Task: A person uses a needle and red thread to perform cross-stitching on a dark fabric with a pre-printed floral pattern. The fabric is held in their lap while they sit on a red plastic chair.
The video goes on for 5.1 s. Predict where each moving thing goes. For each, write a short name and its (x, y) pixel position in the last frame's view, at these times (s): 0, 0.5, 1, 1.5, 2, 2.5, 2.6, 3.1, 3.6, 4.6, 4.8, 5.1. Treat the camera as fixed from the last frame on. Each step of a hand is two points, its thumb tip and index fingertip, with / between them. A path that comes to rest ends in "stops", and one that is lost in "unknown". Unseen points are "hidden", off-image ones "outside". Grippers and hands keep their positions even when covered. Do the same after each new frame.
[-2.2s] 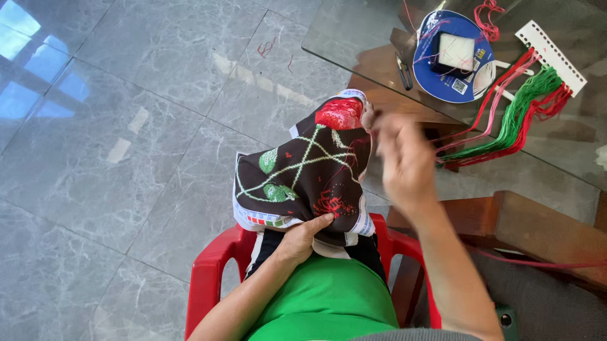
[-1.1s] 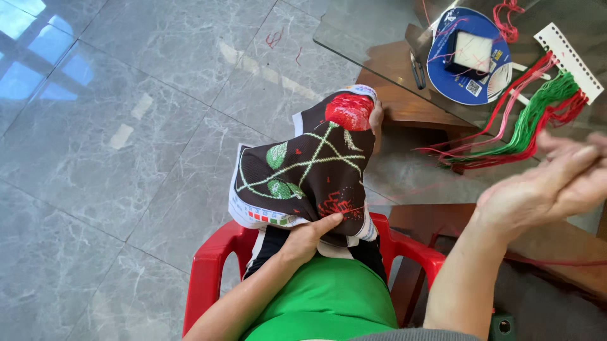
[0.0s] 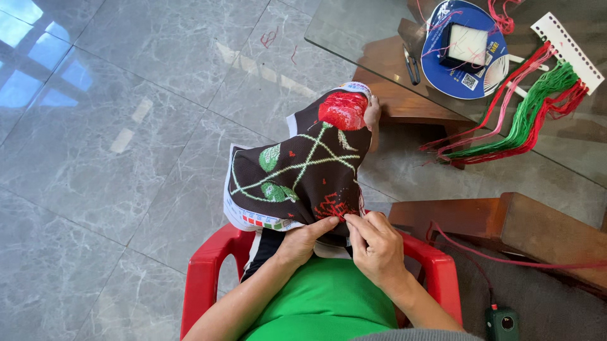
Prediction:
needle with red thread: (344, 218) (344, 216) (344, 215) (344, 215) (344, 216) (344, 220) (343, 220) (345, 222) (351, 221) (330, 252) (333, 252) (336, 251)
left hand: (336, 218)/(333, 198) (338, 218)/(336, 202) (339, 221)/(334, 201) (341, 222)/(336, 203) (341, 224)/(342, 206) (342, 227)/(342, 209) (342, 227)/(342, 208) (342, 228)/(343, 208) (341, 227)/(342, 209) (333, 215)/(340, 210) (336, 213)/(340, 200) (336, 209)/(336, 196)
right hand: (353, 221)/(347, 215) (358, 225)/(348, 216) (355, 220)/(348, 218) (354, 215)/(349, 218) (352, 214)/(348, 221) (349, 217)/(338, 225) (350, 218)/(338, 224) (350, 220)/(338, 226) (355, 217)/(350, 220) (325, 282)/(324, 284) unknown

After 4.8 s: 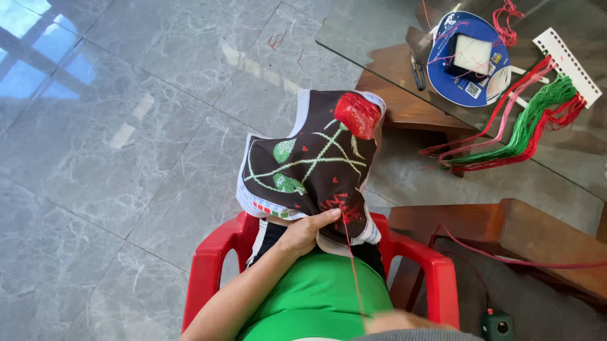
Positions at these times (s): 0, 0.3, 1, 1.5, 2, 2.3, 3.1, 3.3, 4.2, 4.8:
needle with red thread: (337, 248) (340, 248) (347, 247) (345, 221) (349, 219) (356, 220) (349, 225) stops
left hand: (340, 212)/(344, 200) (339, 208)/(340, 197) (336, 214)/(345, 207) (336, 215)/(343, 210) (339, 218)/(343, 208) (336, 216)/(341, 204) (337, 220)/(344, 213) stops

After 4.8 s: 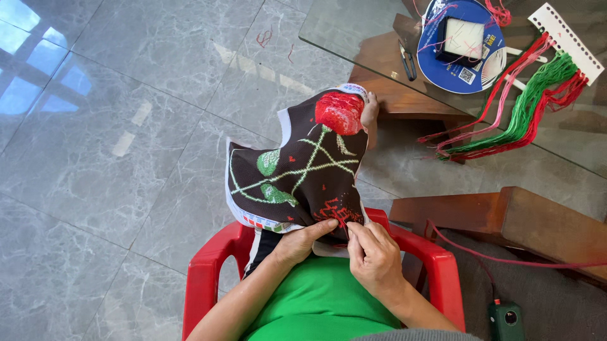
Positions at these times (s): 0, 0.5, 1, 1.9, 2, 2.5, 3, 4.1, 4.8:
left hand: (335, 221)/(339, 209) (311, 222)/(334, 217) (332, 215)/(338, 210) stops
right hand: (358, 230)/(350, 223) (355, 224)/(350, 221) (351, 220)/(349, 215) (346, 224)/(344, 218) stops

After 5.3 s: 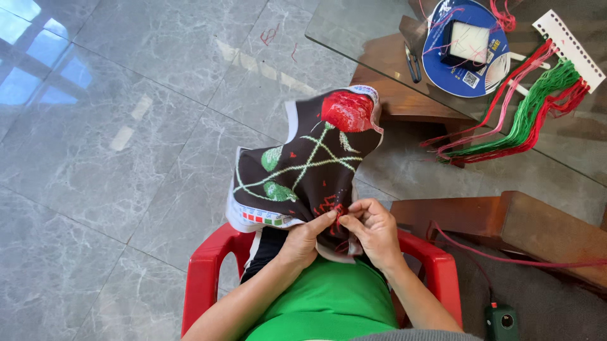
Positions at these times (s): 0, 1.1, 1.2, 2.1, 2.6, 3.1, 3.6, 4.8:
dark floral cross-stitch fabric: (306, 170) (301, 169) (300, 168) (303, 168) (302, 168) (300, 170) (296, 174) (332, 193)
needle with red thread: (341, 216) (336, 200) (353, 186) (420, 150) (338, 216) (340, 215) (341, 215) (313, 212)
left hand: (340, 215)/(335, 198) (343, 211)/(326, 197) (343, 212)/(325, 195) (330, 213)/(328, 191) (334, 215)/(333, 208) (333, 217)/(334, 212) (316, 223)/(335, 215) (298, 181)/(294, 166)
right hand: (343, 219)/(351, 211) (339, 196)/(339, 199) (359, 168)/(353, 173) (494, 102)/(491, 105) (349, 224)/(343, 214) (350, 224)/(343, 215) (350, 227)/(344, 218) (319, 212)/(315, 215)

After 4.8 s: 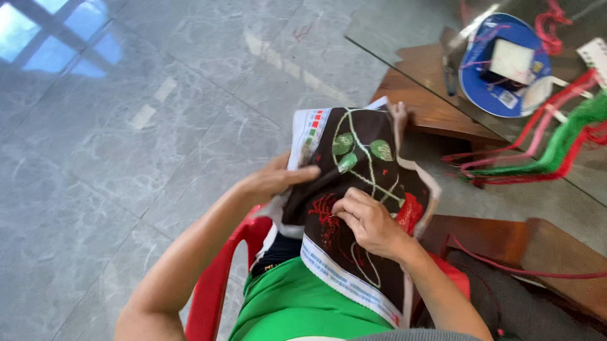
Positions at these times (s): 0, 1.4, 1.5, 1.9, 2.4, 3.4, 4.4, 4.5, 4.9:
dark floral cross-stitch fabric: (356, 194) (334, 182) stops
needle with red thread: (334, 210) (315, 188) (315, 188) (315, 192) (317, 192) (320, 199) (323, 202) stops
left hand: (324, 178)/(320, 163) (314, 192)/(305, 181) (313, 190)/(305, 179) (313, 193)/(308, 180) (313, 193)/(308, 179) (318, 199)/(313, 183) (322, 204)/(317, 186) (324, 206)/(318, 187) (326, 208)/(320, 188)
right hand: (340, 212)/(336, 214) (322, 187)/(317, 188) (321, 186)/(317, 187) (323, 191)/(317, 193) (327, 192)/(317, 193) (330, 195)/(321, 199) (332, 198)/(325, 202) stops

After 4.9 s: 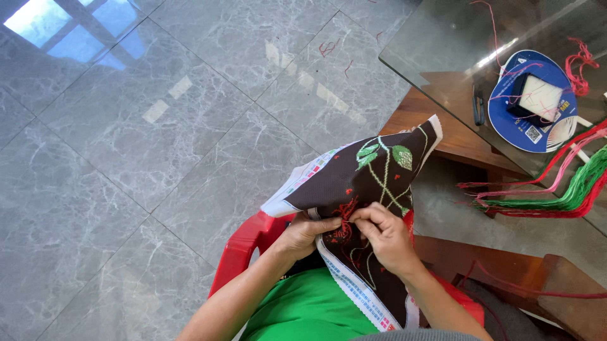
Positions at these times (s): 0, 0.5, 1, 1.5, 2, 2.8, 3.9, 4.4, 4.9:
dark floral cross-stitch fabric: (358, 202) (357, 201) (358, 203) (357, 205) (357, 203) (364, 204) (377, 201) (377, 201) (371, 202)
needle with red thread: (347, 221) (349, 222) (349, 223) (351, 228) (352, 226) (354, 210) hidden (386, 301) (419, 316)
left hand: (346, 225)/(341, 205) (348, 226)/(343, 203) (347, 230)/(344, 206) (348, 232)/(348, 211) (352, 233)/(349, 210) (355, 213)/(344, 197) (361, 192)/(352, 185) (360, 206)/(351, 193) (352, 211)/(344, 191)

